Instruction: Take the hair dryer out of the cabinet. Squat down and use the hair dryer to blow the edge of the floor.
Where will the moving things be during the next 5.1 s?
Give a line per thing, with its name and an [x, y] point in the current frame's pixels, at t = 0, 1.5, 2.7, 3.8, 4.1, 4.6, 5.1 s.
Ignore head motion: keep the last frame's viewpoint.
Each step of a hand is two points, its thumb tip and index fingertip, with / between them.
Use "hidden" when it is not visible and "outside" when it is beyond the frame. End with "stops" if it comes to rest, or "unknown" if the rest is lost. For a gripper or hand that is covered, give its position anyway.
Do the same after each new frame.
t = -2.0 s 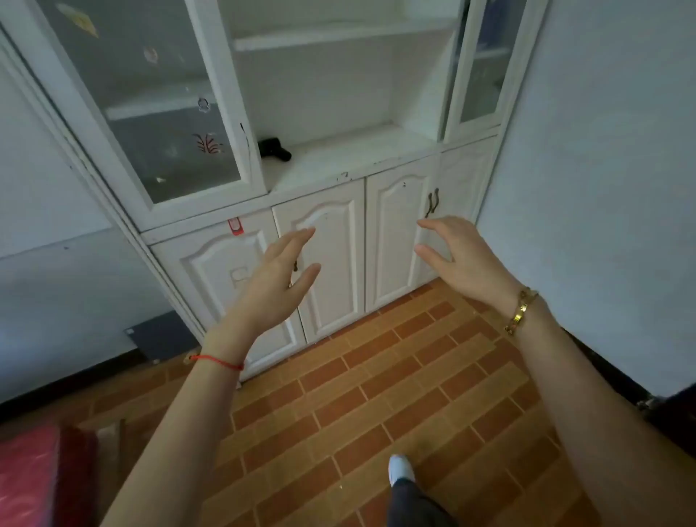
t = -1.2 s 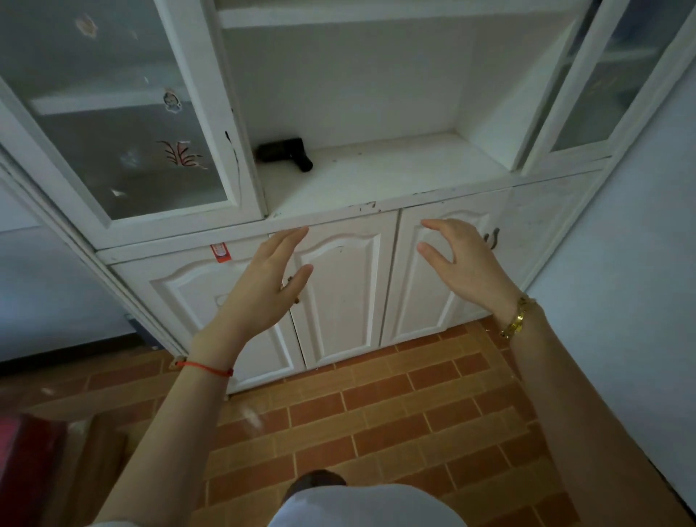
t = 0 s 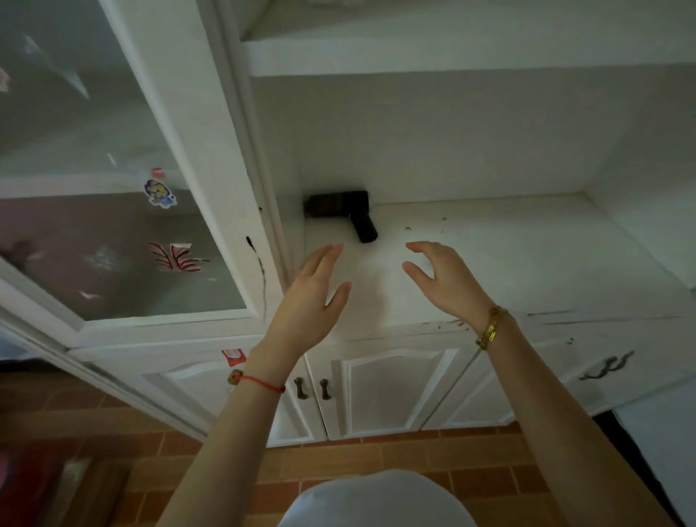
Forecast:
black handheld hair dryer: [346, 206] [362, 209] [460, 262] outside outside outside outside
left hand: [347, 280]/[338, 243] [342, 235]/[327, 238] [416, 256]/[417, 262] outside outside outside outside
right hand: [406, 264]/[409, 245] [368, 227]/[381, 237] [460, 290]/[453, 290] outside outside outside outside

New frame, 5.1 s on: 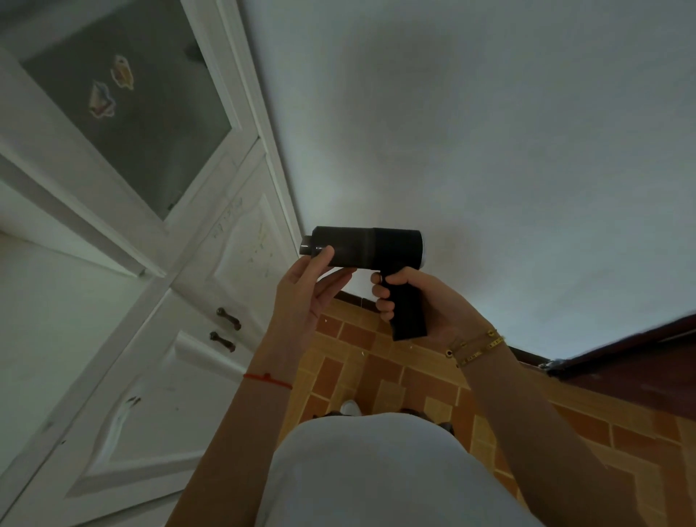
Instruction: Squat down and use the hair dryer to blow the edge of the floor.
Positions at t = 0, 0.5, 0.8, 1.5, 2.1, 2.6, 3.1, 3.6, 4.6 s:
black handheld hair dryer: [374, 251] [372, 221] [374, 211] [360, 233] [348, 305] [333, 320] [325, 319] [333, 311] [342, 327]
left hand: [330, 252]/[336, 247] [330, 227]/[333, 221] [332, 218]/[334, 214] [320, 260]/[323, 263] [317, 330]/[314, 325] [323, 350]/[313, 339] [327, 358]/[312, 343] stops
right hand: [380, 283]/[374, 283] [379, 250]/[374, 251] [382, 237]/[376, 239] [358, 236]/[355, 255] [344, 312]/[348, 315] [330, 326]/[336, 328] [321, 324]/[326, 323] [329, 316]/[334, 311] [340, 333]/[345, 330]

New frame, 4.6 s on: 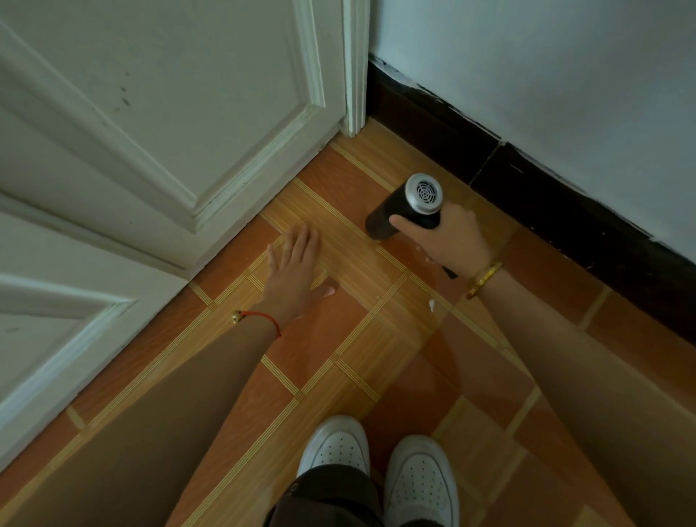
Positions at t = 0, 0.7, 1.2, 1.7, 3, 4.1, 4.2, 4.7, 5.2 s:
black handheld hair dryer: [407, 206] [414, 245] [316, 202] [242, 247] [173, 340] [284, 197] [285, 198] [308, 181] [333, 151]
left hand: [333, 287]/[313, 227] [354, 296]/[338, 239] [278, 312]/[248, 262] [249, 340]/[209, 295] [213, 391]/[163, 357] [306, 310]/[276, 254] [312, 301]/[282, 243] [322, 302]/[289, 242] [337, 277]/[300, 214]
right hand: [393, 221]/[412, 221] [400, 262]/[415, 251] [302, 220]/[320, 201] [226, 271]/[251, 254] [160, 371]/[184, 328] [270, 219]/[294, 194] [271, 217]/[294, 191] [293, 198]/[318, 178] [316, 163]/[344, 149]

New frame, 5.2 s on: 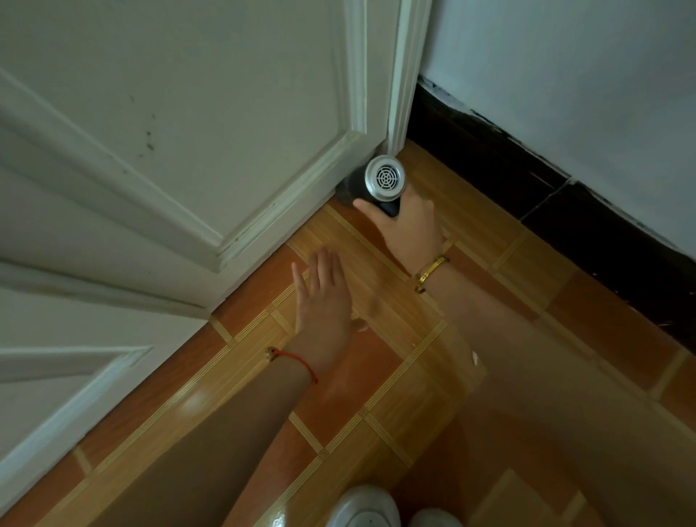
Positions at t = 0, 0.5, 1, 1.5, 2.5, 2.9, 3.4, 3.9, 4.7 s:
black handheld hair dryer: [374, 184] [416, 167] [480, 173] [558, 231] [461, 341] [544, 333] [562, 366] [618, 359] [666, 304]
left hand: [368, 319]/[332, 248] [392, 301]/[368, 222] [400, 298]/[396, 223] [418, 313]/[419, 249] [371, 324]/[398, 270] [397, 326]/[420, 276] [432, 338]/[464, 293] [505, 382]/[502, 305] [548, 394]/[533, 307]
right hand: [355, 198]/[385, 180] [397, 177]/[431, 157] [457, 179]/[500, 163] [530, 237]/[581, 227] [451, 358]/[462, 331] [530, 348]/[548, 325] [549, 380]/[564, 354] [598, 368]/[632, 346] [636, 307]/[688, 297]

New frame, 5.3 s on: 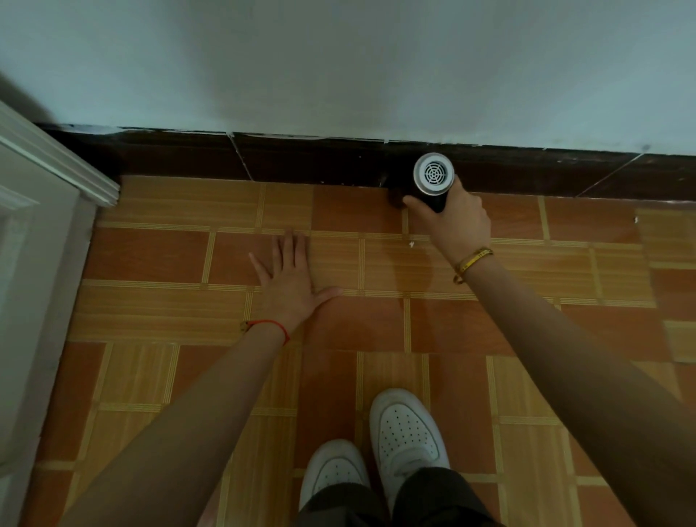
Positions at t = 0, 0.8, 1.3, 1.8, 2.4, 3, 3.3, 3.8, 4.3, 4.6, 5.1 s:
black handheld hair dryer: [425, 180] [452, 219] [461, 213] [482, 187] [515, 188] [556, 190] [576, 190] [589, 192] [643, 202] [672, 211] outside
left hand: [345, 286]/[298, 231] [398, 292]/[372, 227] [415, 287]/[389, 221] [439, 276]/[416, 209] [462, 276]/[441, 208] [472, 282]/[482, 222] [496, 264]/[509, 203] [504, 267]/[505, 203] [532, 289]/[546, 221] [555, 298]/[569, 231] [551, 298]/[566, 229]
right hand: [404, 194]/[440, 180] [440, 231]/[457, 225] [446, 228]/[470, 207] [466, 203]/[497, 184] [499, 202]/[532, 185] [542, 205]/[570, 189] [558, 201]/[585, 191] [570, 200]/[598, 195] [622, 206]/[653, 201] [651, 212]/[680, 213] [689, 209]/outside

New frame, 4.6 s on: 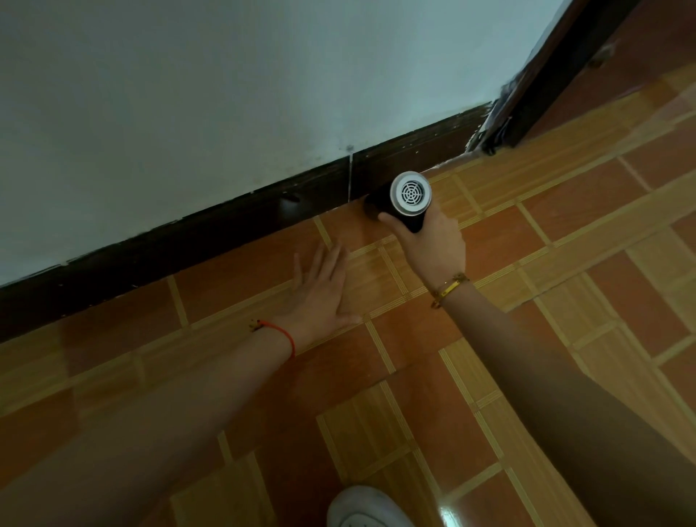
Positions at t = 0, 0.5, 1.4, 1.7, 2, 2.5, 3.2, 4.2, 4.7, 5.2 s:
black handheld hair dryer: [401, 198] [436, 182] [432, 176] [431, 176] [465, 157] [424, 181] [452, 243] [535, 244] [483, 164] [536, 203]
left hand: [363, 317]/[345, 245] [363, 315]/[346, 241] [371, 299]/[359, 229] [384, 281]/[368, 215] [392, 264]/[376, 216] [377, 281]/[360, 224] [392, 326]/[381, 260] [432, 317]/[419, 252] [417, 267]/[398, 209] [418, 282]/[403, 221]
right hand: [379, 210]/[415, 193] [414, 190]/[453, 178] [410, 187]/[448, 171] [409, 187]/[444, 171] [443, 166]/[482, 159] [403, 193]/[440, 171] [433, 257]/[470, 230] [513, 252]/[552, 249] [464, 171]/[501, 161] [515, 209]/[555, 199]

